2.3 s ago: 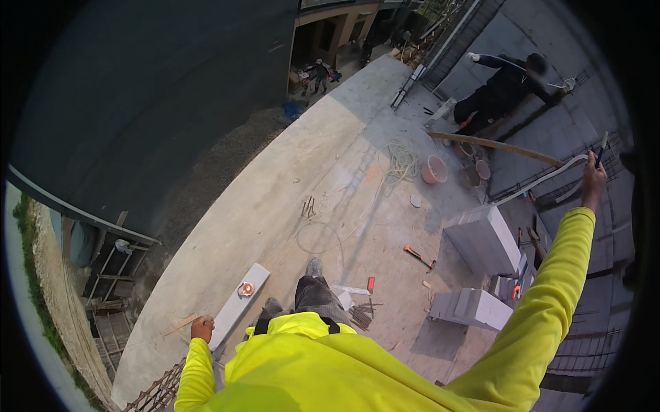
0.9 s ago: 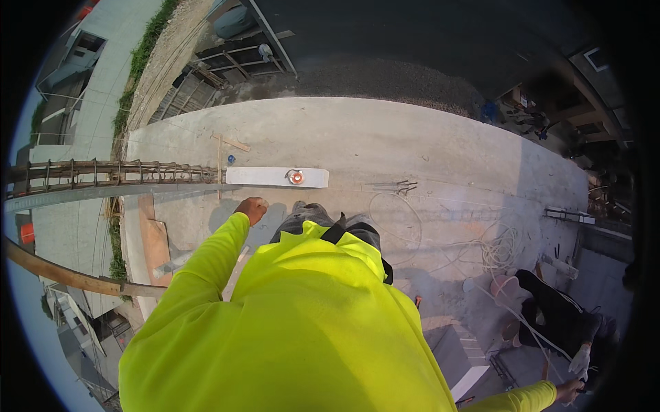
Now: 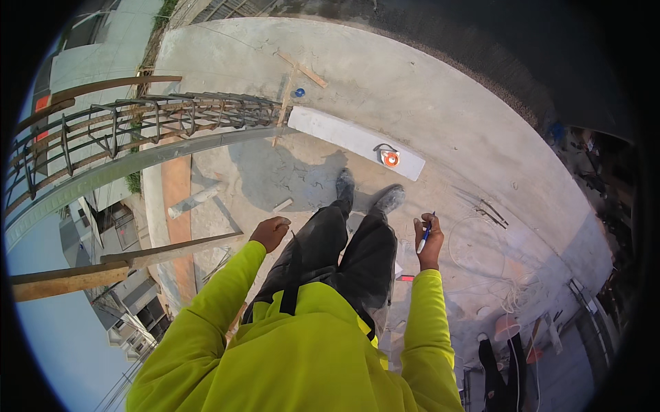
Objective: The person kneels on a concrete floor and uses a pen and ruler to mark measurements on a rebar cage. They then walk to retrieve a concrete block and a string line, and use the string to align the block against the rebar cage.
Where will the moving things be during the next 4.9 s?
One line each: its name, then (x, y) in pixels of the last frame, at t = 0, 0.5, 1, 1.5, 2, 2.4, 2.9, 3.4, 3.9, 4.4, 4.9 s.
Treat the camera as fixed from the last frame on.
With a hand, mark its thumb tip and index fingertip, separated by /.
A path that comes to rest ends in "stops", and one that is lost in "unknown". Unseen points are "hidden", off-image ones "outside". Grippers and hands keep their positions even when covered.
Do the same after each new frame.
tape measure: (390, 158) (390, 157) (352, 190) (340, 230) (292, 235) (226, 217) (202, 204) (193, 166) (204, 162) (196, 138) (180, 128)
blue and white marker pen: (425, 236) (391, 163) (369, 204) (367, 241) (327, 237) (376, 215) (362, 197) (311, 161) (295, 129) (296, 121) (298, 117)
left hand: (285, 228)/(287, 223) (302, 244)/(305, 242) (338, 206)/(330, 188) (348, 242)/(342, 215) (292, 250)/(299, 219) (228, 230)/(245, 204) (202, 216)/(221, 189) (194, 177)/(214, 149) (206, 165)/(221, 140) (191, 141)/(214, 123) (187, 137)/(199, 120)
right hand: (416, 221)/(424, 217) (389, 172)/(386, 156) (349, 203)/(360, 191) (347, 229)/(352, 229) (306, 229)/(315, 224) (372, 201)/(375, 204) (348, 186)/(350, 186) (303, 151)/(306, 148) (290, 122)/(286, 124) (287, 121)/(284, 120) (293, 118)/(290, 117)

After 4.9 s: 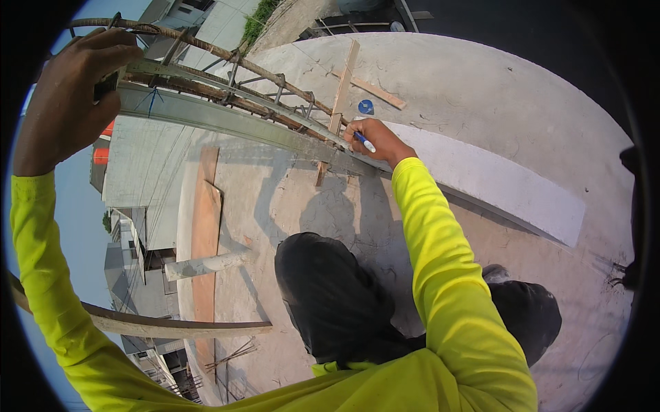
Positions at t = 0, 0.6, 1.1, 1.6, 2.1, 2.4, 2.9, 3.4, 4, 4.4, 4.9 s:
tape measure: (105, 84) (136, 77) (134, 88) (132, 96) (117, 99) (112, 98) (112, 84) (114, 95) (127, 93) stops
left hand: (95, 90)/(123, 55) (114, 86)/(127, 62) (91, 117)/(92, 108) (99, 106)/(99, 101) (94, 105)/(96, 98) (90, 105)/(94, 99) (90, 98)/(96, 89) (91, 98)/(102, 87) (111, 98)/(136, 83) (111, 106)/(137, 81) (109, 114)/(136, 88)
right hand: (354, 143)/(349, 139) (348, 149)/(349, 149) (350, 149)/(347, 149) (351, 149)/(348, 152) (343, 138)/(345, 147) (348, 145)/(345, 145) (344, 132)/(343, 141) stops

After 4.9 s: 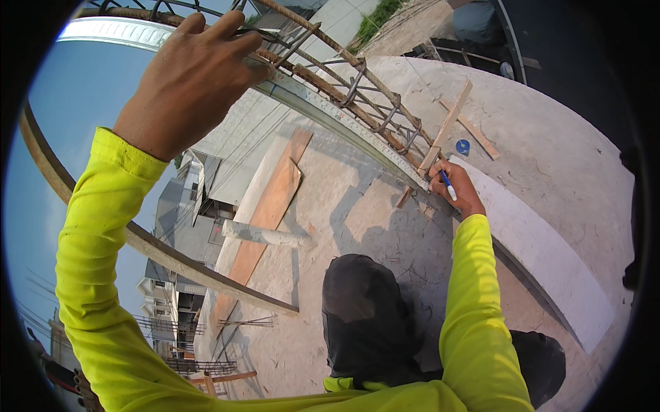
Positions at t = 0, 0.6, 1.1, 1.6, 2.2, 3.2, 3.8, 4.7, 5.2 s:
tape measure: (251, 66) (239, 67) (236, 70) (236, 68) (206, 65) (205, 67) (202, 69) (124, 197) (347, 268)
blue and white marker pen: (448, 184) (446, 184) (445, 186) (449, 187) (445, 238) (441, 217) stops
left hand: (230, 77)/(263, 63) (229, 73)/(261, 69) (229, 74)/(259, 69) (226, 75)/(260, 69) (174, 87)/(213, 73) (168, 93)/(205, 81) (170, 97)/(206, 85) (135, 198)/(163, 168) (334, 271)/(341, 225)
right hand: (437, 168)/(433, 175) (437, 165)/(433, 175) (433, 179)/(433, 176) (430, 180)/(433, 175) (442, 213)/(444, 211) (434, 199)/(433, 194) (431, 199)/(432, 195) (436, 204)/(438, 199) (433, 199)/(435, 194)

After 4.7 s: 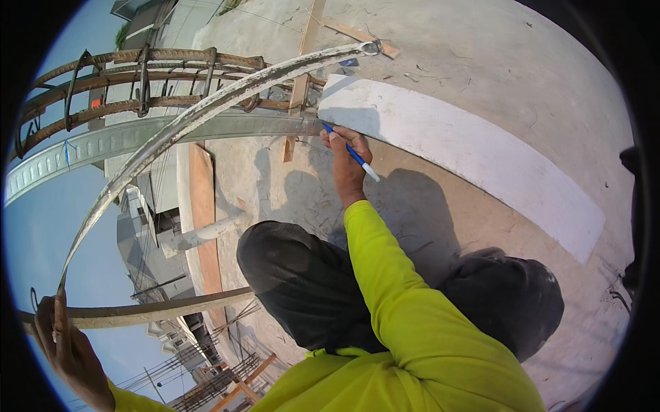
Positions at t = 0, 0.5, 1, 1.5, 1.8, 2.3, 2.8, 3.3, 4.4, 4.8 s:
tape measure: (56, 328) (240, 274) (253, 262) (254, 261) (255, 260) (255, 260) (256, 260) (255, 259) (257, 258) (187, 248)
blue and white marker pen: (352, 151) (349, 146) (351, 145) (352, 146) (354, 146) (352, 145) (355, 149) (351, 145) (353, 148) (440, 101)
left hand: (62, 319)/(59, 283) (231, 281)/(210, 234) (246, 272)/(229, 227) (246, 269)/(228, 227) (246, 267)/(230, 227) (245, 272)/(226, 227) (244, 272)/(222, 225) (246, 269)/(227, 226) (246, 270)/(226, 225) (196, 259)/(188, 223)
right hand: (334, 135)/(335, 129) (328, 132)/(329, 125) (330, 132)/(330, 127) (328, 134)/(329, 131) (330, 135)/(330, 130) (328, 132)/(329, 126) (331, 136)/(331, 133) (328, 132)/(330, 126) (328, 132)/(329, 129) (463, 77)/(435, 42)

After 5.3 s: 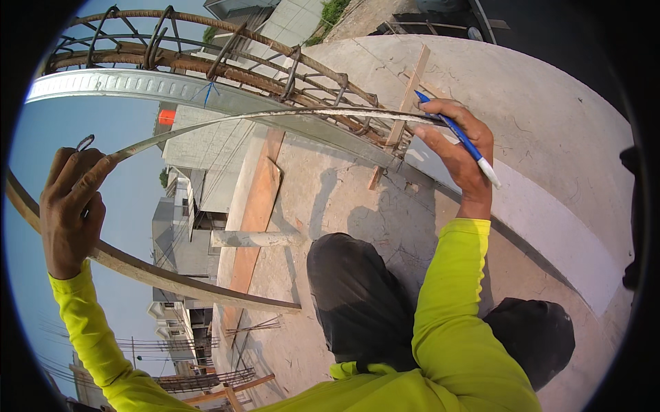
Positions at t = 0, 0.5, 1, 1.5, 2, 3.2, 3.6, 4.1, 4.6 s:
tape measure: (88, 191) (97, 127) (126, 125) (156, 99) (164, 93) (151, 68) (171, 78) (165, 246) hidden
blue and white marker pen: (460, 137) (434, 164) (408, 218) (415, 182) (415, 180) (418, 181) (417, 179) (453, 193) hidden
left hand: (85, 190)/(114, 151) (89, 133)/(122, 106) (108, 140)/(138, 118) (126, 120)/(158, 103) (127, 118)/(158, 101) (150, 100)/(177, 86) (139, 102)/(167, 85) (207, 225)/(218, 155) unknown
right hand: (421, 130)/(425, 107) (407, 154)/(410, 141) (409, 192)/(407, 188) (404, 179)/(398, 183) (397, 173)/(394, 174) (401, 174)/(396, 174) (401, 173)/(396, 175) (418, 152)/(426, 146) unknown

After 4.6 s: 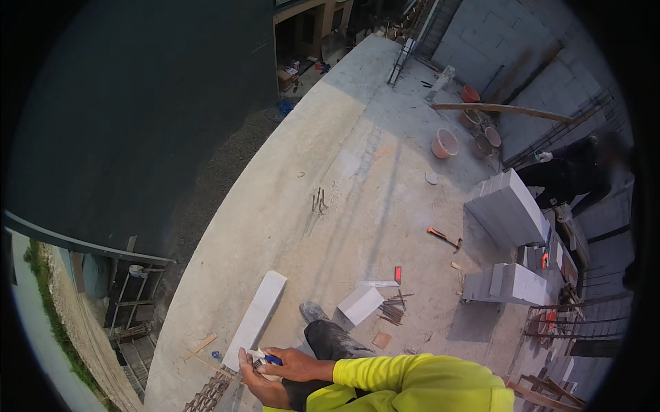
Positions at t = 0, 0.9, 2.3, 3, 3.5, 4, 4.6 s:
tape measure: (263, 366) hidden (513, 175) (466, 132) (473, 123) (473, 123) hidden
blue and white marker pen: (270, 358) (405, 335) (518, 186) (469, 142) (499, 112) (518, 102) (526, 97)
right hand: (263, 370)/(261, 353) (393, 344)/(399, 357) (515, 180)/(510, 182) (469, 138)/(464, 143) (499, 108)/(499, 111) (517, 98)/(515, 104) (530, 94)/(526, 94)

